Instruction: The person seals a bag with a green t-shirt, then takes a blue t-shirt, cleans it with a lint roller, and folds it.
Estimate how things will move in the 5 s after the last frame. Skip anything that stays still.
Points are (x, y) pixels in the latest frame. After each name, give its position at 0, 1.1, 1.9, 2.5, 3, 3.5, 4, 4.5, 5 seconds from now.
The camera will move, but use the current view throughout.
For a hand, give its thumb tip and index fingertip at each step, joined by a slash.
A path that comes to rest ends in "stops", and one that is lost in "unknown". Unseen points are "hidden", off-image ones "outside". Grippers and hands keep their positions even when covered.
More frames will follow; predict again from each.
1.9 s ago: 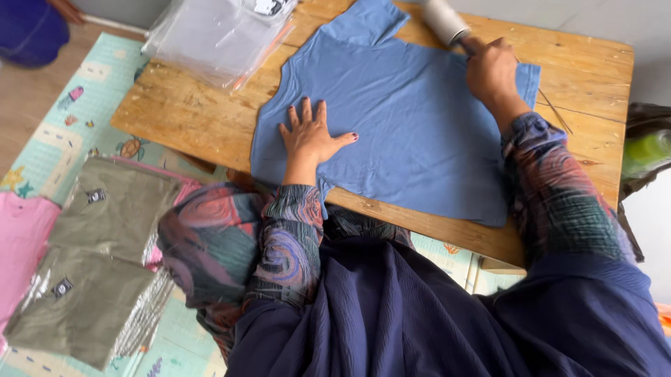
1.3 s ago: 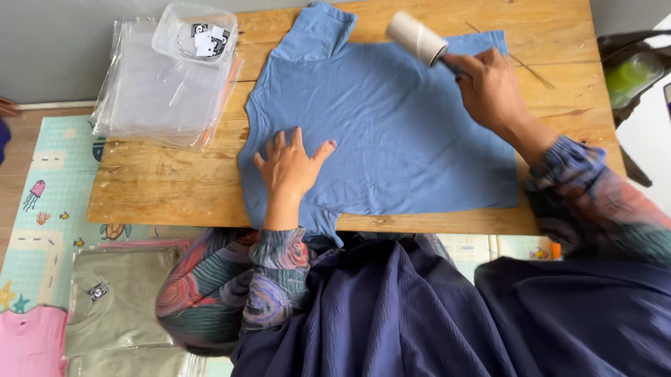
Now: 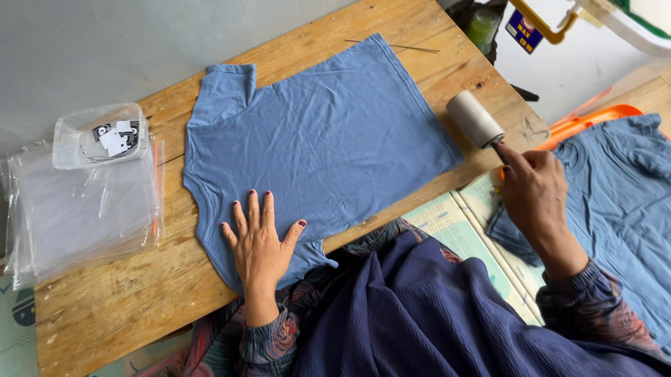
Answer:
white lint roller: (477, 120) (371, 76) (300, 111) (281, 123) (237, 106) (223, 71) (193, 118) (218, 70) (243, 62)
left hand: (302, 223)/(267, 194) (302, 225)/(258, 191) (302, 223)/(258, 192) (304, 226)/(265, 197) (266, 211)/(235, 187) (267, 215)/(237, 191) (274, 217)/(215, 185) (271, 217)/(230, 191) (271, 216)/(231, 191)
right hand: (505, 173)/(494, 149) (414, 102)/(396, 89) (353, 117)/(332, 108) (326, 117)/(320, 117) (281, 96)/(262, 94) (266, 78)/(247, 71) (246, 112)/(221, 111) (266, 73)/(245, 66) (288, 72)/(269, 63)

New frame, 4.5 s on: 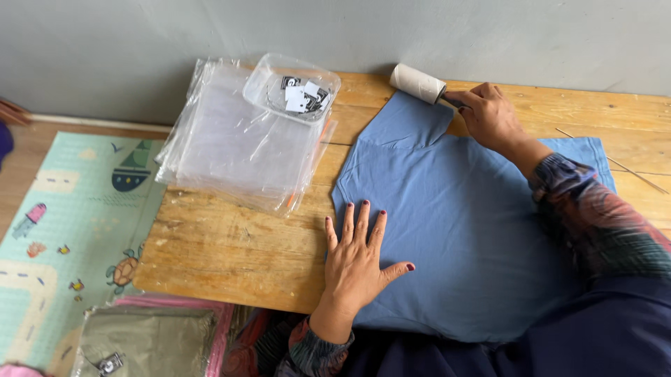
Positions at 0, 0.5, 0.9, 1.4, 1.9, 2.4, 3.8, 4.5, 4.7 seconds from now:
white lint roller: (420, 85) (450, 91) (447, 196) (454, 245) (542, 178) (601, 147) (495, 250) (517, 294) (627, 265)
left hand: (414, 267)/(382, 212) (412, 265)/(381, 212) (410, 264)/(382, 213) (407, 261)/(380, 207) (403, 261)/(378, 208) (404, 261)/(377, 206) (428, 299)/(402, 225) (436, 307)/(416, 239) (435, 307)/(416, 239)
right hand: (462, 112)/(448, 96) (486, 124)/(475, 106) (500, 217)/(487, 209) (523, 270)/(501, 257) (589, 223)/(576, 205) (623, 205)/(616, 180) (555, 295)/(544, 275) (583, 352)/(575, 325) (659, 334)/(650, 304)

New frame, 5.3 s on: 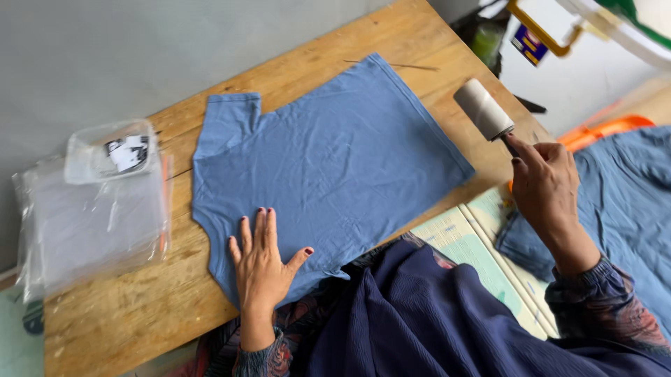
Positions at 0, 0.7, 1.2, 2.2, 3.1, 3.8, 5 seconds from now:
white lint roller: (485, 112) (368, 41) (340, 97) (283, 209) (256, 227) (235, 190) (265, 240)
blue t-shirt: (317, 173) (329, 165) (299, 121) (286, 145) stops
left hand: (310, 251)/(269, 211) (304, 172)/(292, 144) (253, 101)/(245, 84) (202, 180)/(212, 155) (184, 195)/(213, 180) (313, 260)/(267, 229) (191, 236)/(183, 216)
right hand: (520, 164)/(512, 139) (415, 74)/(399, 56) unknown

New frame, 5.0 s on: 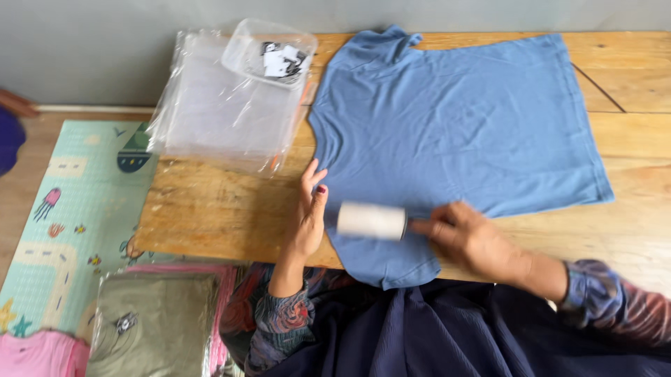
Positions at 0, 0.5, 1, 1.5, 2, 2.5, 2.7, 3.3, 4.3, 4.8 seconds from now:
white lint roller: (375, 222) (407, 109) (397, 122) (425, 136) (480, 96) (505, 98) (449, 175) (554, 106) (525, 205) (548, 81)
blue t-shirt: (451, 136) (451, 136) (451, 136) (451, 136) (451, 136) (451, 136) (451, 136) (451, 136) (451, 136) (443, 152)
left hand: (320, 185)/(314, 159) (398, 206)/(378, 172) (414, 222)/(387, 181) (413, 223)/(386, 182) (409, 225)/(385, 182) (414, 230)/(384, 183) (419, 240)/(377, 180) (418, 239)/(375, 179) (414, 238)/(380, 179) (415, 244)/(388, 192)
right hand: (438, 234)/(416, 225) (457, 134)/(444, 121) (451, 132)/(435, 122) (479, 152)/(463, 140) (532, 125)/(517, 109) (548, 142)/(537, 121) (500, 213)/(483, 195) (584, 152)/(574, 134) (569, 265)/(565, 233) (584, 142)/(580, 111)

